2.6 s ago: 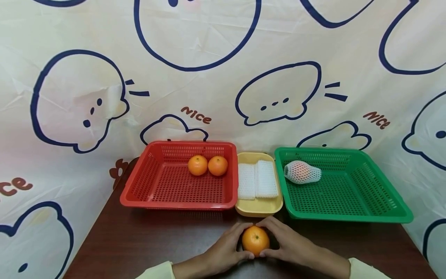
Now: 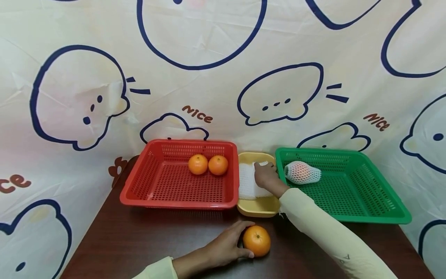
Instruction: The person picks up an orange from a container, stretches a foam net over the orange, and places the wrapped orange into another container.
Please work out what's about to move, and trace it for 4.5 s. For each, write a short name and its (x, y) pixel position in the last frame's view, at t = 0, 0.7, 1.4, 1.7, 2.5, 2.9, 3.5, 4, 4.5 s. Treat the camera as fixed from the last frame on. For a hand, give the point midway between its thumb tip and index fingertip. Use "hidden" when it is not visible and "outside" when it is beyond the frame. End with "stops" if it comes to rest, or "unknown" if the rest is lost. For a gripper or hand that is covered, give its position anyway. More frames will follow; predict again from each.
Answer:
white foam net: (265, 182) (262, 177) (265, 171) (268, 180) (268, 191) (268, 200) (269, 204) (265, 188) (268, 193)
left hand: (251, 239) (251, 239) (249, 205) (244, 180) (247, 185) (251, 191) (253, 194) (245, 180) (251, 203)
right hand: (252, 168) (259, 167) (261, 168) (259, 180) (256, 185) (252, 194) (250, 197) (253, 180) (263, 173)

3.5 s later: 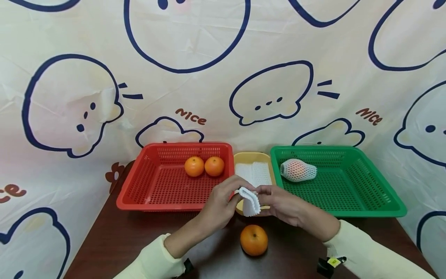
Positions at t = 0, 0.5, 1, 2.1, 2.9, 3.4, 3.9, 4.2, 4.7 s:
white foam net: (249, 201) (250, 187) (252, 192) (254, 207) (251, 233) (251, 237) (251, 237) (253, 238) (255, 236)
left hand: (246, 193) (238, 180) (245, 202) (232, 195) (235, 223) (234, 226) (234, 226) (235, 225) (237, 223)
right hand: (245, 197) (247, 180) (257, 172) (269, 189) (256, 215) (251, 224) (253, 222) (255, 218) (257, 216)

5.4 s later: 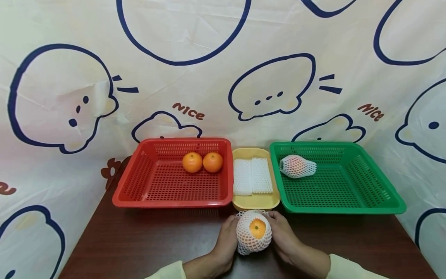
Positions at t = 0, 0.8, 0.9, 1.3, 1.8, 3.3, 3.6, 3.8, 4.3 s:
orange: (254, 231) (248, 221) (249, 219) (254, 214) (252, 210) (332, 159) (335, 160) (331, 164) (331, 166)
white foam net: (254, 232) (247, 228) (249, 225) (253, 220) (252, 216) (330, 159) (332, 161) (329, 165) (328, 167)
left hand: (241, 219) (237, 215) (236, 217) (231, 207) (244, 206) (300, 210) stops
right hand: (257, 214) (243, 220) (244, 218) (249, 210) (250, 207) (325, 158) (331, 162) (327, 165) (327, 168)

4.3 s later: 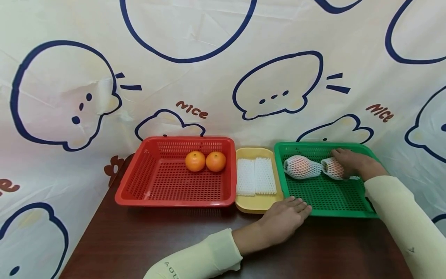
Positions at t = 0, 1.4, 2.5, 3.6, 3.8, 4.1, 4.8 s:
orange: (216, 161) (216, 161) (213, 162) (211, 156) (210, 154) (217, 145) (227, 145)
left hand: (302, 215) (247, 203) (159, 202) (161, 200) (164, 193) (177, 173) (216, 144)
right hand: (332, 169) (266, 148) (206, 163) unknown

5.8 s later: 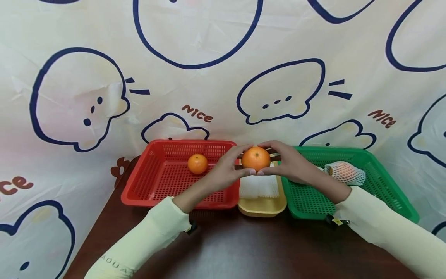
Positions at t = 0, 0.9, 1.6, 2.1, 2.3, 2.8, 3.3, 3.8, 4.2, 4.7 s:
orange: (256, 160) (261, 194) (262, 223) (260, 236) stops
left hand: (251, 158) (258, 193) (258, 221) (255, 232) stops
right hand: (252, 159) (259, 194) (258, 223) (255, 235) (255, 237) (255, 235) (255, 211) (244, 179) (247, 177) (247, 173)

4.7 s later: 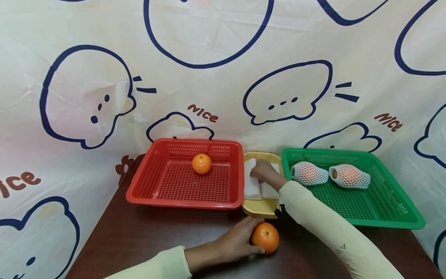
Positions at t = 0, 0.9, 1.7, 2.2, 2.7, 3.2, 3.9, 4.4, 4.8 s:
white foam net: (252, 177) (260, 160) (260, 173) (264, 174) (262, 176) (264, 170) (265, 167) (265, 177) (276, 196)
left hand: (261, 234) (241, 158) (244, 165) (250, 167) (250, 172) (247, 163) (245, 176) (238, 167) (253, 198)
right hand: (251, 174) (254, 153) (256, 163) (253, 174) (252, 178) (253, 172) (260, 164) (261, 174) (276, 179)

